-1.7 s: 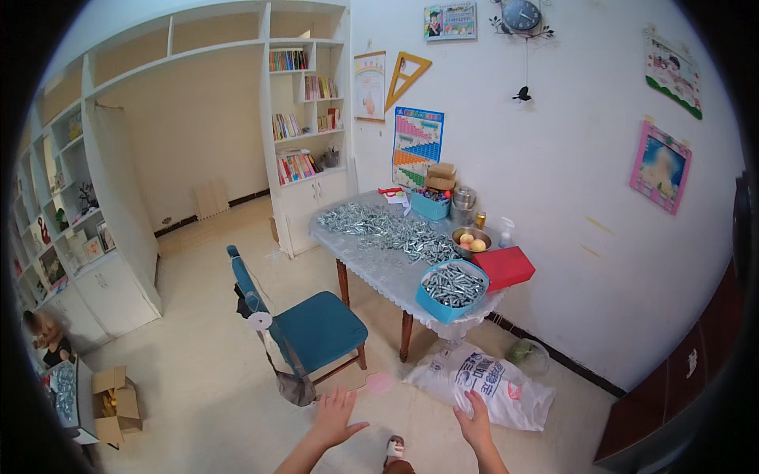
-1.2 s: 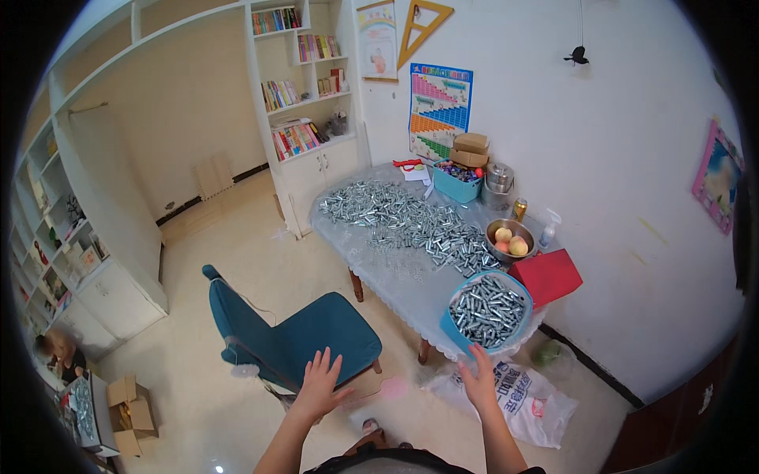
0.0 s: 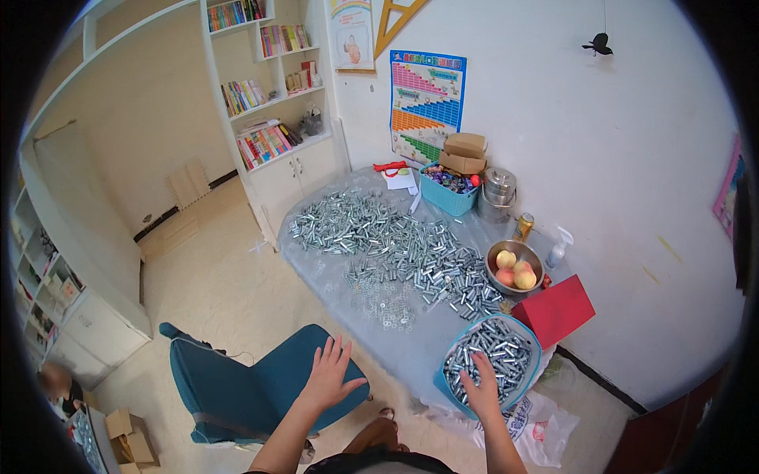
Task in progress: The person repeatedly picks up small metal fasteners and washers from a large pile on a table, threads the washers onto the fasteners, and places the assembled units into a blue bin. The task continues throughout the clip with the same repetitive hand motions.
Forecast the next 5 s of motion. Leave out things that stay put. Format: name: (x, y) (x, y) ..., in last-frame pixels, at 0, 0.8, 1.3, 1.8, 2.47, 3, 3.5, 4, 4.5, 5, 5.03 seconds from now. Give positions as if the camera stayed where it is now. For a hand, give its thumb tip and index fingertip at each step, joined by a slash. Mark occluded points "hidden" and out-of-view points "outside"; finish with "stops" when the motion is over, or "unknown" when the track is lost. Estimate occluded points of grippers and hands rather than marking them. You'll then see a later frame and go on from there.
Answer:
left hand: (365, 381)/(347, 344) (409, 290)/(405, 254) (391, 297)/(394, 263) (383, 269)/(393, 244) (375, 261)/(386, 242) (377, 264)/(387, 241) (351, 276)/(361, 251) (344, 288)/(353, 276) (350, 291)/(359, 282) (361, 312)/(377, 297) (362, 309)/(377, 294)
right hand: (462, 376)/(473, 358) (453, 306)/(475, 291) (433, 320)/(456, 308) (409, 281)/(429, 275) (407, 275)/(425, 269) (408, 264)/(423, 254) (390, 276)/(403, 261) (362, 300)/(368, 293) (410, 304)/(413, 303) (394, 319)/(397, 315) (387, 318)/(390, 315)

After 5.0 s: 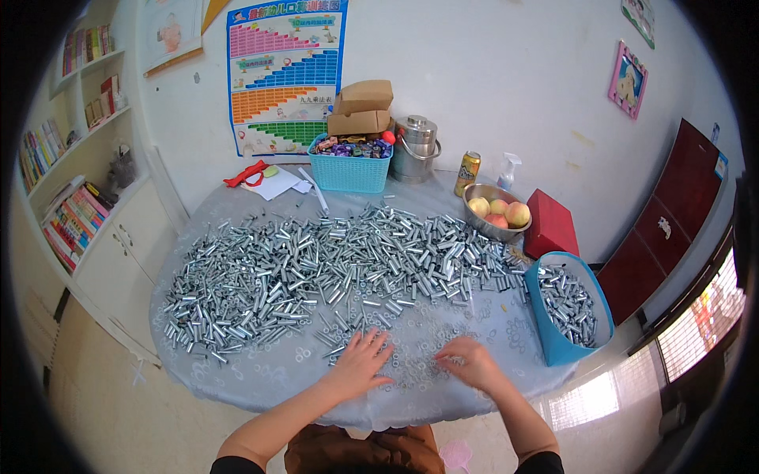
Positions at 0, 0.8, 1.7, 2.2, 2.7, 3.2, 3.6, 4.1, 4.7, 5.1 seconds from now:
left hand: (392, 381)/(392, 347) (367, 370)/(371, 344) (366, 371)/(370, 346) (367, 370)/(370, 342) (369, 368)/(369, 338) (365, 368)/(365, 337) (363, 373)/(358, 338) (387, 383)/(380, 338) (348, 315)/(345, 292) (323, 309)/(325, 295)
right hand: (445, 362)/(445, 355) (407, 385)/(408, 379) (434, 353)/(427, 340) (500, 309)/(502, 300) (483, 303)/(488, 303) (485, 301)/(487, 298) (495, 320)/(496, 309) (411, 392)/(413, 346) (403, 311)/(403, 289) (396, 305)/(390, 299)

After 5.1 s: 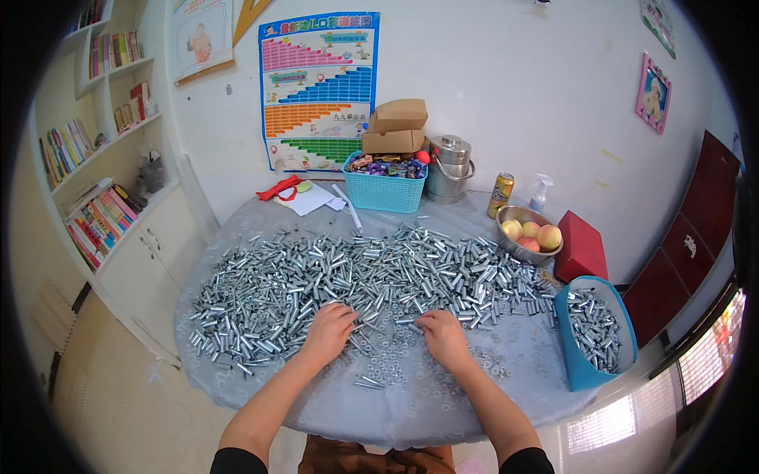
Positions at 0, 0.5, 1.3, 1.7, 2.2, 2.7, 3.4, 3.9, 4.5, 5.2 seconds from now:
silver threaded bolt: hidden (362, 323) (395, 326) (400, 333) (399, 337) (391, 330) (397, 335) (402, 341) (400, 337) (392, 331)
silver metal sleeve: hidden (415, 329) (427, 320) (421, 324) (407, 337) (397, 328) (402, 333) (406, 339) (406, 335) (399, 329)
small flat washer: hidden hidden hidden hidden hidden (435, 336) (425, 342) (420, 332) (415, 332) (405, 327)
left hand: (353, 328)/(356, 314) (364, 331)/(365, 326) (387, 335)/(386, 330) (392, 339)/(392, 333) (394, 341)/(399, 333) (388, 336)/(392, 327) (391, 339)/(396, 332) (393, 341)/(400, 338) (395, 342)/(399, 336) (388, 335)/(391, 328)
right hand: (427, 327)/(421, 321) (407, 342)/(415, 328) (430, 324)/(429, 310) (424, 329)/(424, 316) (408, 343)/(407, 332) (437, 340)/(438, 332) (423, 346)/(429, 339) (423, 332)/(423, 328) (419, 332)/(418, 330) (430, 351)/(430, 344)

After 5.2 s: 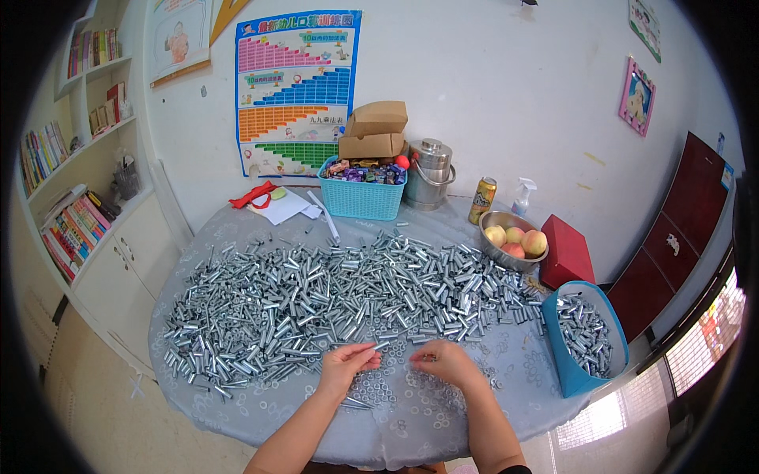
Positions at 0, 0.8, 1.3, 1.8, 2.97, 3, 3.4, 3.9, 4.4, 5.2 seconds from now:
small flat washer: (389, 342) (389, 344) (395, 352) (394, 350) (389, 346) (388, 346) (393, 349) (396, 353) (393, 359) (388, 348)
small hex nut: hidden (417, 368) (407, 348) (398, 347) (406, 341) (406, 342) (400, 347) (402, 352) (399, 357) (395, 348)
right hand: (416, 366)/(415, 358) (416, 374)/(416, 366) (410, 351)/(408, 346) (400, 354)/(399, 344) (405, 349)/(405, 341) (407, 349)/(405, 340) (403, 354)/(403, 342) (405, 358)/(404, 346) (398, 355)/(404, 362) (413, 361)/(400, 346)

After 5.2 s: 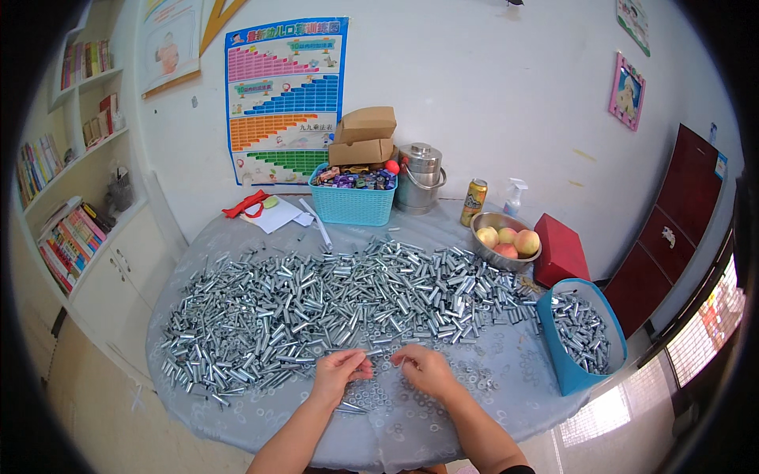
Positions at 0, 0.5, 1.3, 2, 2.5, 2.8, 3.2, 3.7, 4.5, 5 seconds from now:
silver threaded bolt: (370, 354) (374, 354) (445, 319) (536, 317) hidden hidden hidden hidden hidden hidden
silver metal sleeve: (375, 353) (379, 353) (447, 319) (537, 319) hidden hidden hidden hidden hidden hidden
small flat washer: (382, 352) (387, 351) (449, 317) (534, 313) hidden hidden hidden hidden hidden hidden
small hex nut: (389, 352) (392, 350) (452, 316) (533, 312) hidden hidden hidden hidden hidden hidden
silver threaded bolt: hidden hidden hidden (349, 406) (349, 406) (350, 407) (355, 390) (353, 374) (366, 354) (382, 361)
silver metal sleeve: hidden hidden hidden hidden (449, 337) (450, 335) (440, 340) (382, 382) (404, 346) (401, 358)
left hand: (361, 356)/(366, 353) (362, 357)/(367, 354) (359, 354)/(362, 344) (350, 350)/(355, 344) (350, 382)/(347, 377) (349, 418)/(347, 402) (353, 393)/(352, 387) (348, 380)/(345, 374) (362, 361)/(358, 355) (370, 366)/(368, 364)
right hand: (408, 364)/(395, 350) (400, 358)/(395, 345) (446, 322)/(447, 318) (534, 323)/(536, 314) (453, 340)/(449, 336) (449, 341)/(448, 332) (436, 346)/(438, 337) (385, 388)/(380, 380) (406, 356)/(403, 345) (405, 364)/(399, 354)

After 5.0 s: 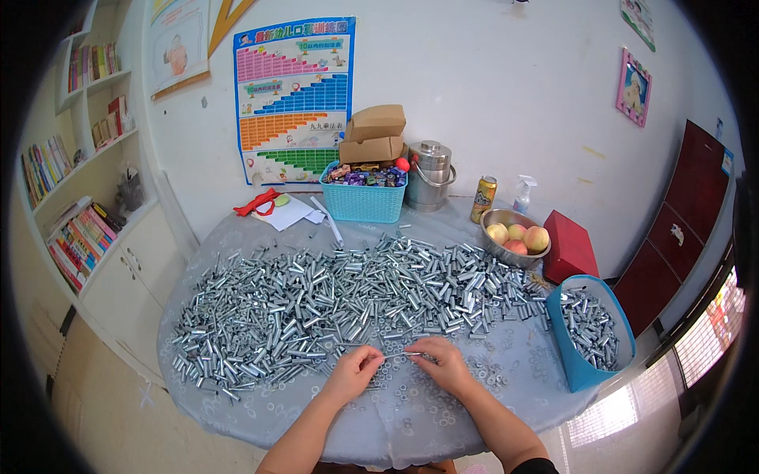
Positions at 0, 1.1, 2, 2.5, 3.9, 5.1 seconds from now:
silver threaded bolt: (393, 355) (370, 344) (377, 350) (385, 358) (385, 354) (391, 364)
silver metal sleeve: (412, 353) (376, 341) (382, 348) (392, 357) (390, 352) (397, 362)
small flat washer: hidden hidden (419, 361) (419, 352) (397, 350) (402, 360)
small hex nut: hidden hidden hidden hidden (413, 377) (406, 359)
left hand: (380, 361)/(378, 359) (366, 347)/(374, 339) (372, 352)/(380, 344) (378, 358)/(389, 355) (378, 358)/(382, 351) (382, 363)/(388, 361)
right hand: (415, 359)/(410, 349) (410, 367)/(408, 362) (420, 365)/(423, 361) (421, 353)/(420, 348) (417, 382)/(415, 375) (408, 370)/(406, 356)

